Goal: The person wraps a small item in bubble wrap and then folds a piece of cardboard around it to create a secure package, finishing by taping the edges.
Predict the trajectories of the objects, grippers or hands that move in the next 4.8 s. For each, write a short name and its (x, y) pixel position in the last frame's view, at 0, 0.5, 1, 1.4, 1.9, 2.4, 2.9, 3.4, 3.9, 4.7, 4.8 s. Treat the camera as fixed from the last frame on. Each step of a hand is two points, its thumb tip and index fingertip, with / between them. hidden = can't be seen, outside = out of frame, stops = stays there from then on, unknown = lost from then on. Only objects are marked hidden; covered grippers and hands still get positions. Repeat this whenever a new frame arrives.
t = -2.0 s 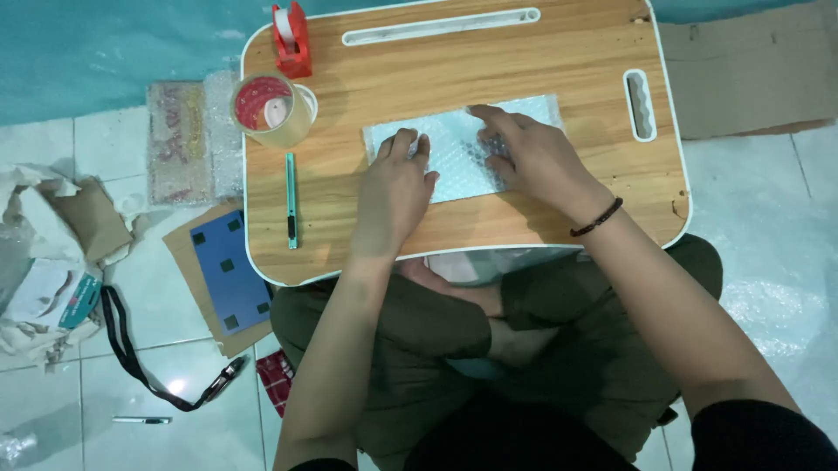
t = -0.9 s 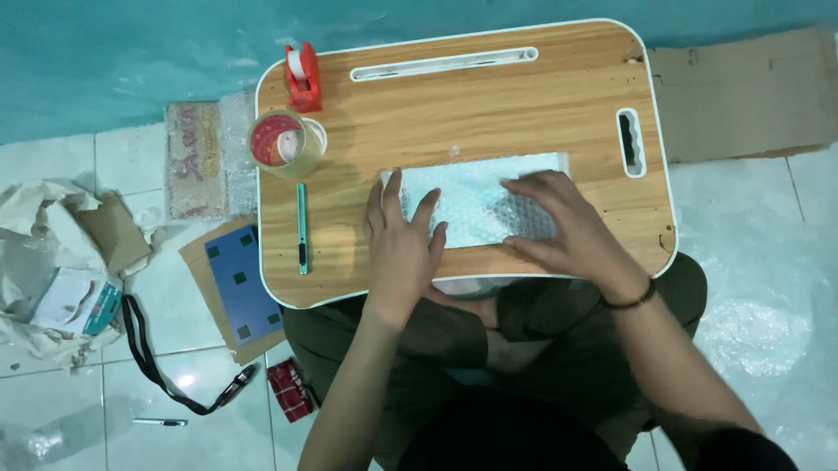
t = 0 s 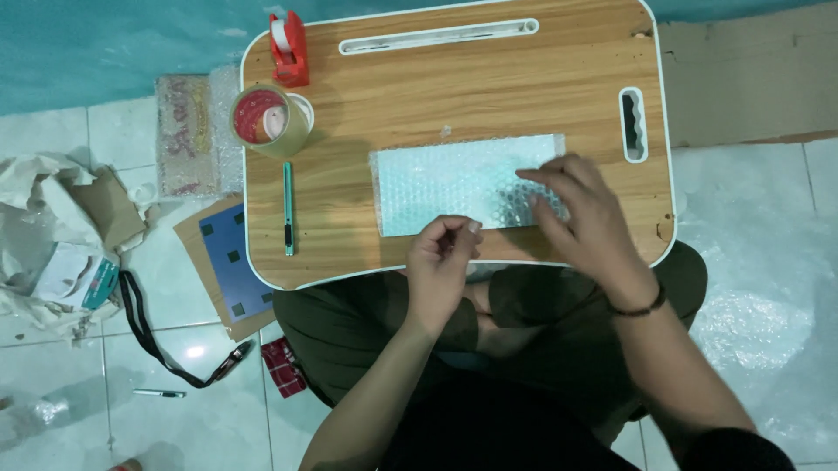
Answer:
small piece of clear tape: (477, 228) (478, 189) (486, 181) (487, 182) (486, 183) (485, 184) (483, 187) hidden hidden hidden hidden
left hand: (476, 224)/(482, 231) (479, 190)/(488, 186) (486, 183)/(492, 181) (487, 183)/(490, 182) (485, 184)/(490, 190) (477, 184)/(490, 189) (472, 190)/(488, 186) (446, 178)/(460, 162) (459, 187)/(470, 165) stops
right hand: (532, 201)/(519, 175) (510, 190)/(492, 169) (509, 194)/(503, 178) (510, 194)/(494, 160) (506, 200)/(489, 168) (496, 194)/(489, 171) (490, 180)/(493, 178) (492, 176)/(489, 174) (496, 175)/(488, 170) (483, 201)/(480, 175) (484, 213)/(476, 179)

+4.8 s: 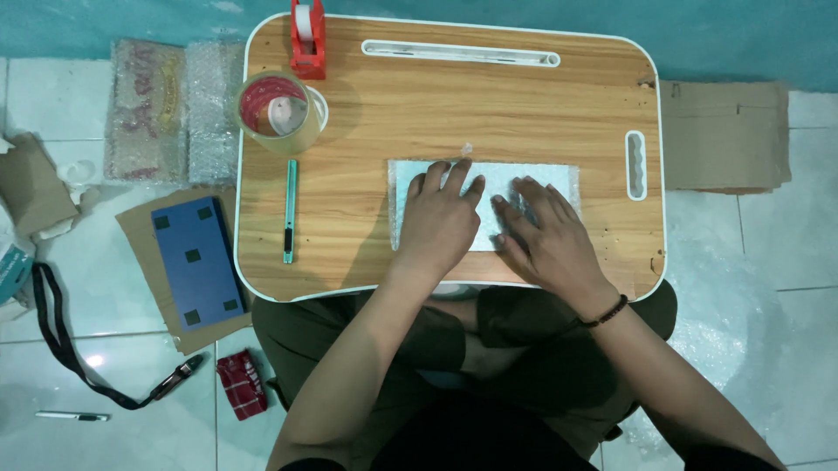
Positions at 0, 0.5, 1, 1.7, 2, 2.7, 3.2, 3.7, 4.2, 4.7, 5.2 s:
small piece of clear tape: hidden hidden hidden hidden hidden hidden hidden hidden hidden (563, 298) (516, 305)
left hand: (469, 207)/(480, 182) (470, 206)/(480, 182) (469, 208)/(479, 182) (442, 214)/(450, 177) (423, 225)/(435, 195) (429, 182)/(432, 175) (447, 182)/(451, 174) (451, 198)/(457, 186) (478, 297)/(479, 293) (475, 352)/(475, 351) (521, 323)/(511, 295)
right hand: (497, 234)/(491, 200) (496, 248)/(492, 207) (497, 222)/(492, 206) (512, 224)/(501, 191) (558, 272)/(548, 268) (513, 356)/(508, 347) (509, 358)/(504, 348) (511, 349)/(507, 343) (526, 328)/(523, 320) (565, 303)/(557, 304) (519, 321)/(512, 308)

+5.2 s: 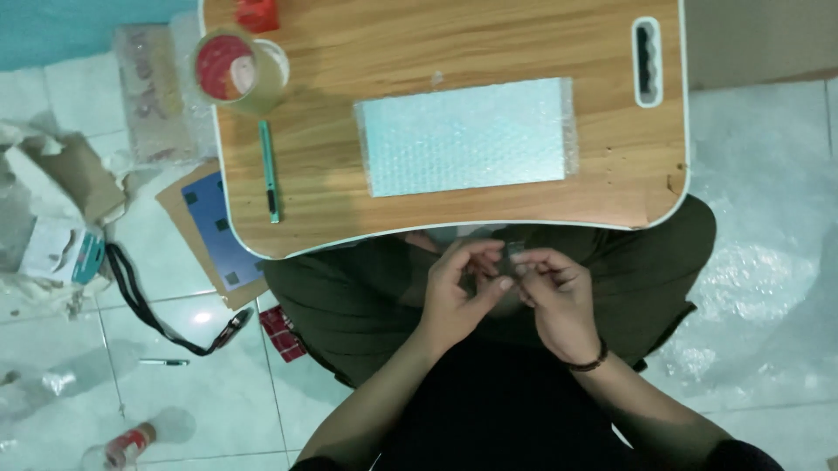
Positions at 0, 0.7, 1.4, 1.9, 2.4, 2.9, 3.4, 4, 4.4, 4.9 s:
small piece of clear tape: (512, 256) (387, 180) (390, 137) (393, 138) (398, 139) (402, 140) hidden hidden hidden hidden
left hand: (513, 277)/(503, 246) (382, 186)/(389, 171) (392, 135)/(390, 147) (398, 141)/(387, 141) (402, 145)/(385, 136) (411, 145)/(392, 140) (389, 129)/(396, 133) (383, 148)/(406, 122) (384, 150)/(410, 132) (385, 140)/(409, 134)
right hand: (520, 273)/(512, 260) (449, 210)/(438, 188) (437, 156)/(424, 139) (434, 157)/(416, 136) (443, 160)/(419, 135) (432, 162)/(418, 136) (413, 160)/(415, 150) (413, 150)/(420, 149) stops

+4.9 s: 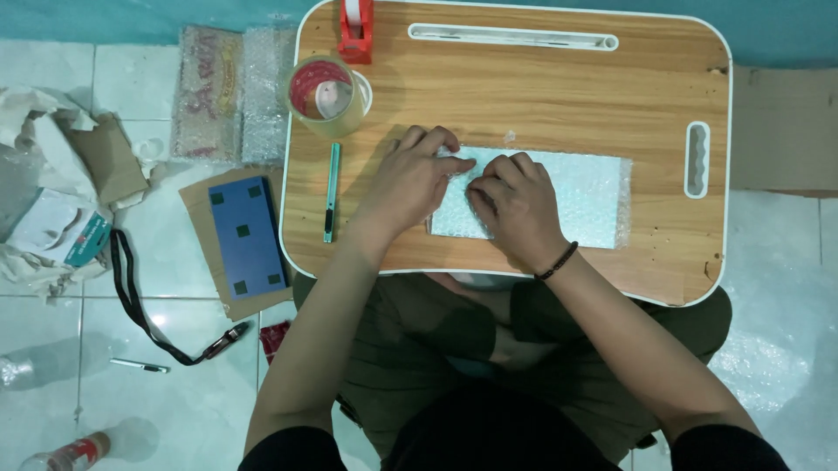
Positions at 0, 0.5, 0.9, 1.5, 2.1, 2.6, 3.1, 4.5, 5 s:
left hand: (443, 175)/(466, 174) (471, 175)/(466, 165) (471, 188)/(469, 162) (468, 209)/(472, 163) (382, 257)/(398, 236) (381, 318)/(355, 282) (383, 314)/(354, 282) (381, 322)/(365, 292) (449, 255)/(432, 231)
right hand: (472, 189)/(475, 191) (467, 218)/(475, 205) (480, 244)/(475, 221) (573, 240)/(586, 182) (677, 247)/(682, 215) (555, 201)/(569, 137) (473, 230)/(463, 183) (460, 249)/(469, 226) (446, 227)/(438, 225)

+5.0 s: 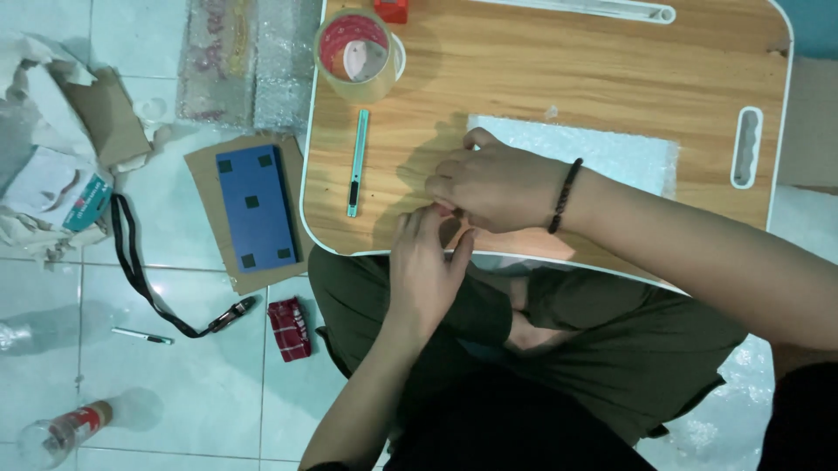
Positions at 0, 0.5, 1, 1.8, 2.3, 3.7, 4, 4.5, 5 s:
bubble-wrapped flat blue item: (568, 173) (575, 176) (602, 203) (616, 202) (611, 202) (587, 181) (576, 177) (576, 177) (564, 182)
left hand: (468, 238)/(452, 212) (487, 221)/(464, 187) (503, 249)/(508, 229) (511, 256)/(502, 240) (488, 245)/(493, 238) (490, 195)/(473, 163) (465, 172)/(464, 157) (552, 174)/(539, 120) (482, 161)/(453, 139)
right hand: (465, 209)/(457, 206) (529, 244)/(513, 116) (579, 266)/(546, 141) (576, 268)/(549, 136) (566, 265)/(544, 140) (524, 241)/(519, 129) (623, 186)/(636, 136) (600, 195)/(621, 142) (627, 189)/(643, 141)

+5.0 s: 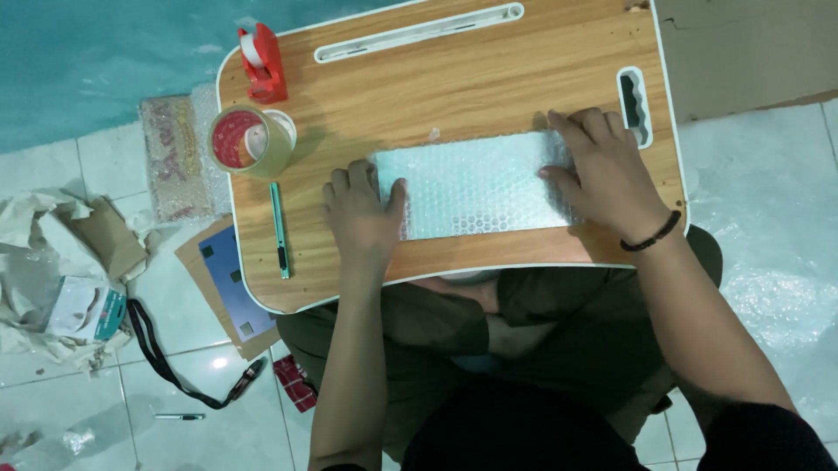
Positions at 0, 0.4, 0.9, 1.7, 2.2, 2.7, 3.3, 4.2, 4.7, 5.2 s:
bubble-wrapped flat blue item: (478, 184) (487, 174) (471, 154) (483, 191) (491, 188) (506, 147) (481, 274) (458, 156) (439, 155) (436, 153)
left hand: (404, 184)/(373, 171) (421, 122)/(410, 88) (409, 185)/(403, 173) (372, 182)/(446, 176) (379, 197)/(392, 228) (360, 207)/(395, 183) (420, 273)/(440, 231) (391, 200)/(362, 180) (383, 203)/(346, 175) (378, 192)/(351, 178)
right hand: (547, 171)/(550, 120) (568, 188)/(558, 186) (498, 237)/(504, 221) (606, 164)/(634, 82) (597, 190)/(588, 175) (610, 216)/(614, 241) (589, 198)/(580, 172) (548, 173)/(555, 129) (537, 172)/(544, 140) (548, 162)/(543, 140)

